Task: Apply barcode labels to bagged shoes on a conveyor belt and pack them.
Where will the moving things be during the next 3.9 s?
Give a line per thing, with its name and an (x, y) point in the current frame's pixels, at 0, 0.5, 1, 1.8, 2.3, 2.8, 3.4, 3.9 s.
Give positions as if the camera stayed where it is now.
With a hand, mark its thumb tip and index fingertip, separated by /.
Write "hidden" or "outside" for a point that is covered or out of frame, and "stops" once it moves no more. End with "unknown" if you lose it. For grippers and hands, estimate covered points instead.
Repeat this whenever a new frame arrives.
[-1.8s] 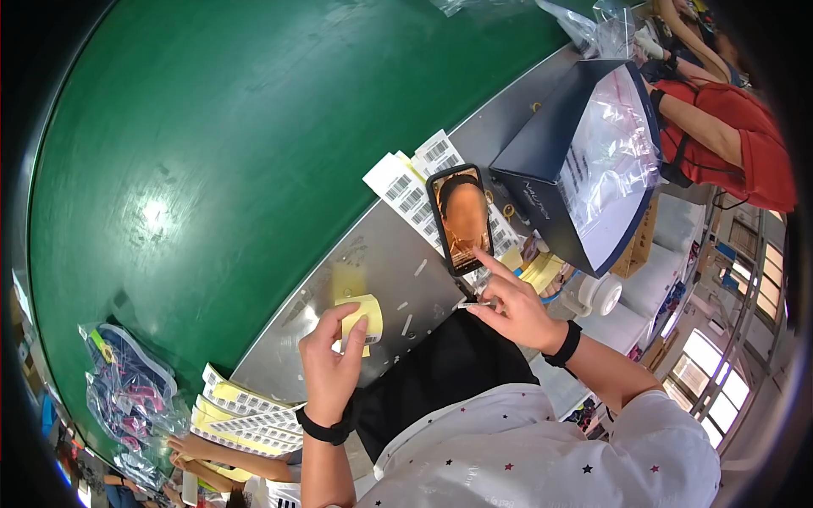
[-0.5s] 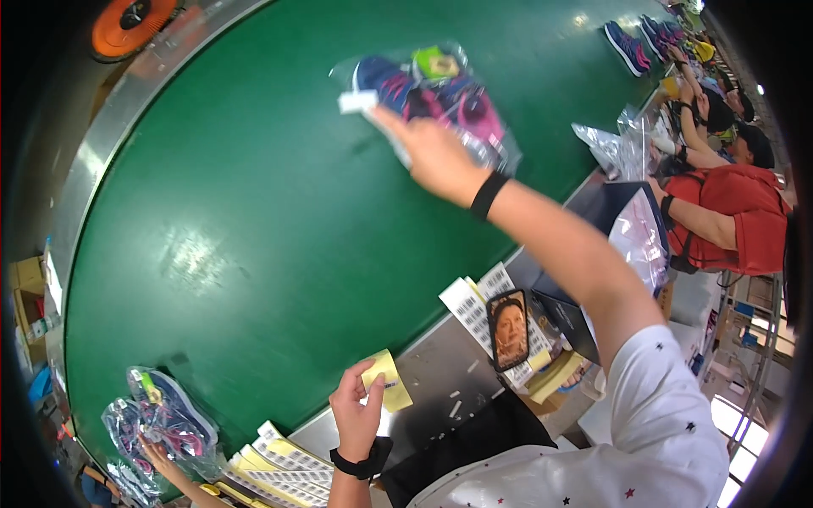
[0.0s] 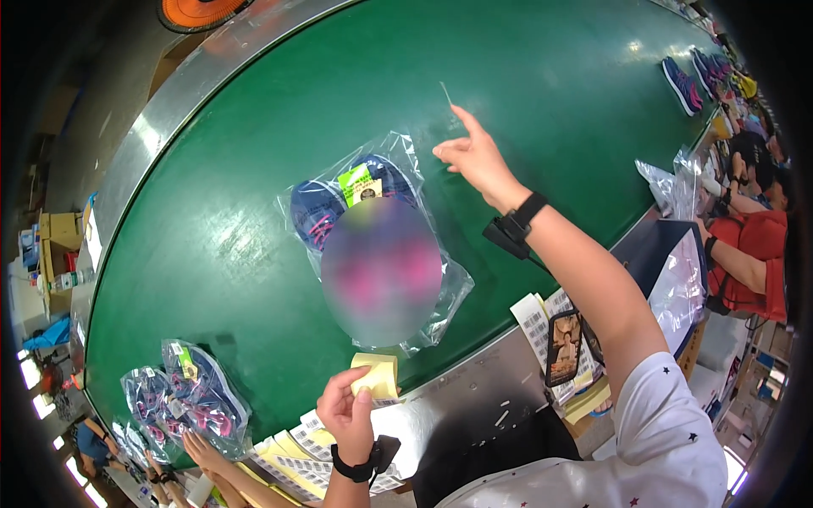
yellow barcode label strip: (376, 377) (393, 361) (417, 363) (417, 361) (419, 358) (426, 392) (417, 413) (436, 411)
bagged navy and pink shoes with green tag: (372, 241) (372, 241) (372, 241) (346, 258) (342, 268) (278, 311) stops
white barcode label: (446, 93) (394, 113) (372, 150) (362, 165) (359, 174) (331, 302) stops
left hand: (364, 387)/(360, 369) (379, 376)/(381, 357) (400, 374)/(401, 355) (410, 370)/(408, 350) (410, 371)/(409, 352) (406, 403)/(415, 395) (434, 444)/(420, 421) (427, 427)/(426, 408)
right hand: (433, 150)/(449, 109) (413, 112)/(413, 111) (383, 145)/(388, 145) (373, 156)/(379, 155) (369, 169)/(373, 165) (460, 327)/(453, 319) (498, 423)/(496, 408) (496, 415)/(497, 405)

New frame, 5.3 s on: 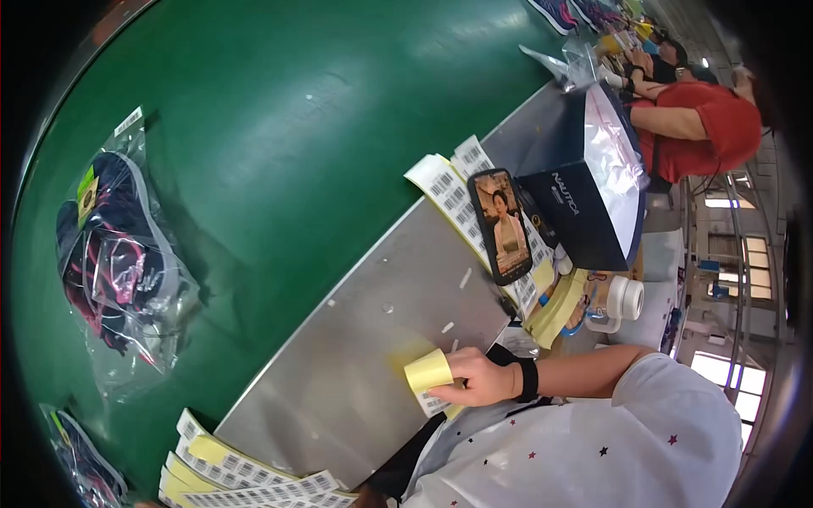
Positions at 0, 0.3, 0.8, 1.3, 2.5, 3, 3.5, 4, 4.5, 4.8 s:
yellow barcode label strip: (431, 378) (428, 377) (402, 374) (406, 366) (416, 368) (409, 369) (413, 367) (411, 374) (417, 381) (419, 381)
left hand: outside/(141, 507) outside (291, 485)/(284, 484) (366, 451)/(372, 442) outside unknown
right hand: (438, 390)/(425, 374) (434, 391)/(421, 379) (393, 376)/(399, 365) (392, 357)/(397, 355) (406, 360)/(400, 355) (400, 358)/(395, 351) (402, 361)/(405, 353) (399, 370)/(398, 363) (411, 382)/(417, 372) (412, 381)/(416, 373)

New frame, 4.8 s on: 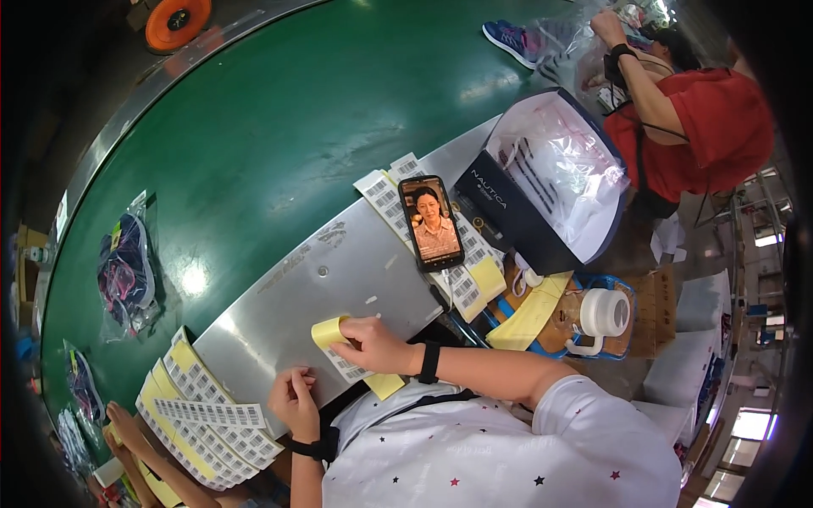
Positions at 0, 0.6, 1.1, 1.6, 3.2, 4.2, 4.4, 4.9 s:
yellow barcode label strip: (342, 351) (339, 350) (338, 351) (323, 359) hidden (328, 359) (321, 368) (289, 371)
left hand: (295, 372)/(303, 373) (296, 371)/(304, 372) (300, 364)/(310, 365) (302, 363)/(309, 365) (304, 364)/(309, 366) (303, 360)/(296, 344) (303, 366)/(297, 349) (284, 374)/(274, 357)
right hand: (334, 347)/(342, 344) (333, 347)/(335, 339) (329, 344)/(334, 339) (313, 352)/(331, 350) unknown

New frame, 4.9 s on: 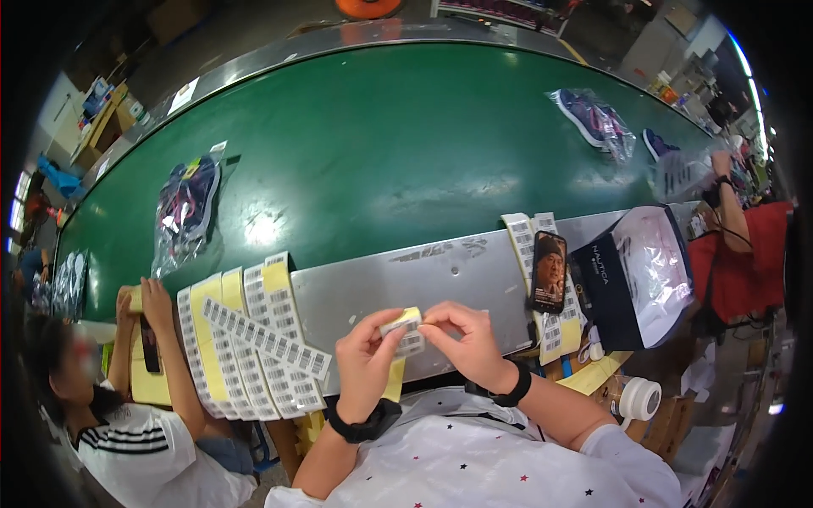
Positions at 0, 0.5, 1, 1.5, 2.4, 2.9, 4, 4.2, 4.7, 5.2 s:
yellow barcode label strip: (405, 334) (376, 337) (389, 329) (393, 330) (400, 332) (398, 332) (400, 330) (399, 330) (399, 328) (318, 121)
bagged navy and pink shoes: (593, 122) (593, 122) (593, 122) (569, 112) (395, 175) (385, 176) (369, 182) (365, 181) (363, 185) (364, 191)
white barcode label: (399, 321) (362, 309) (478, 88) (548, 108) (436, 86) (429, 85) (413, 117) (412, 109) (414, 113) (405, 115)
left hand: (396, 335)/(394, 317) (372, 314)/(365, 296) (363, 328)/(357, 315) (363, 343)/(357, 323) (371, 338)/(368, 316) (371, 337)/(367, 318) (373, 333)/(368, 313) (374, 337)/(369, 318) (360, 326)/(364, 317) (364, 141)/(345, 128)
right hand: (425, 327)/(423, 326) (383, 309)/(389, 303) (491, 120)/(487, 93) (565, 133)/(553, 112) (422, 113)/(437, 93) (416, 114)/(435, 92) (415, 111)/(416, 114) (415, 103)/(416, 105) (420, 95)/(420, 96) (405, 109)/(405, 112)

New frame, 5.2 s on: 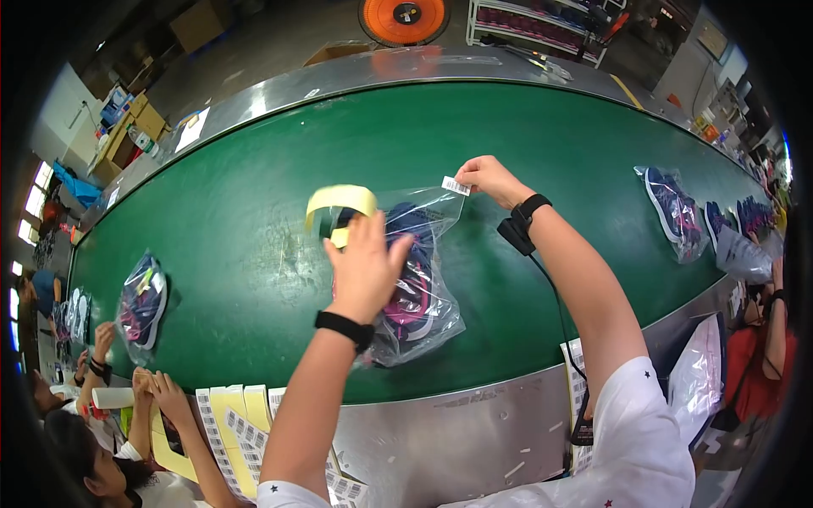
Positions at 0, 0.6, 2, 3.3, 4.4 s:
yellow barcode label strip: (340, 206) (345, 225) (316, 245) (295, 250) (330, 297)
bagged navy and pink shoes: (400, 279) (376, 270) (348, 280) (327, 280) (300, 267)
white barcode label: (456, 185) (456, 150) (403, 165) (389, 220) (306, 200)
left hand: (404, 240)/(377, 215) (416, 270)/(376, 224) (377, 295)/(350, 258) (343, 294)/(327, 255) (328, 313)/(327, 287)
right hand: (456, 178)/(456, 183) (454, 184)/(460, 153) (414, 202)/(410, 167) (400, 215)/(404, 194) (453, 291)/(455, 262)

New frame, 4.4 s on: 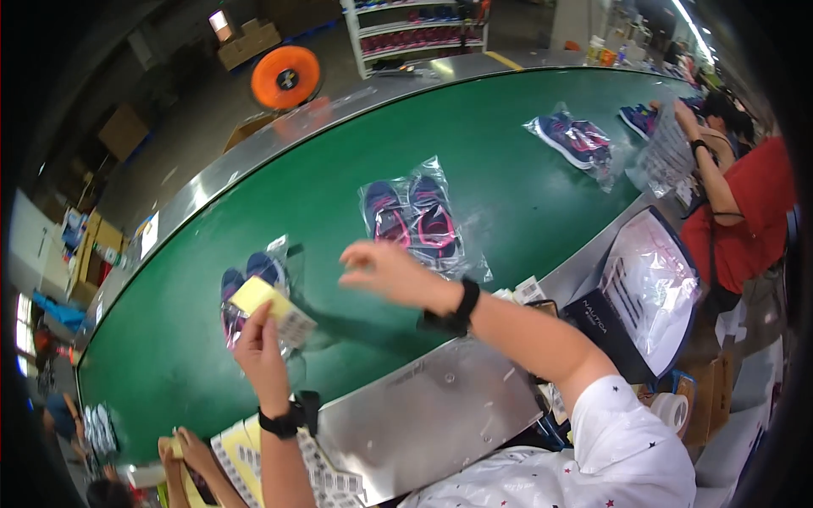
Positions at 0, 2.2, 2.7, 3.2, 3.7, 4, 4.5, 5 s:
yellow barcode label strip: (271, 309) (345, 224) (350, 224) (354, 224) (357, 226) (361, 225) (348, 226) (423, 345)
bagged navy and pink shoes: (417, 220) (382, 257) (379, 260) (377, 257) (374, 260) (374, 255) (370, 261) (363, 283)
bagged navy and pink shoes: (573, 142) (573, 142) (573, 142) (573, 142) (573, 142) (563, 140) (469, 202) (449, 240)
white barcode label: hidden (412, 160) (400, 157) (405, 177) (396, 196) stops
left hand: (271, 319)/(268, 303) (396, 233)/(382, 214) (402, 244)/(389, 225) (403, 254)/(393, 234) (399, 264)/(389, 240) (397, 268)/(390, 242) (379, 252)/(371, 233) (415, 382)/(406, 358)
right hand: (350, 279)/(348, 259) (421, 194)/(428, 166) (412, 185)/(413, 165) (412, 173)/(417, 175) (432, 189)/(437, 172) (562, 153)/(563, 151) (443, 201)/(436, 190) (428, 380)/(437, 384)

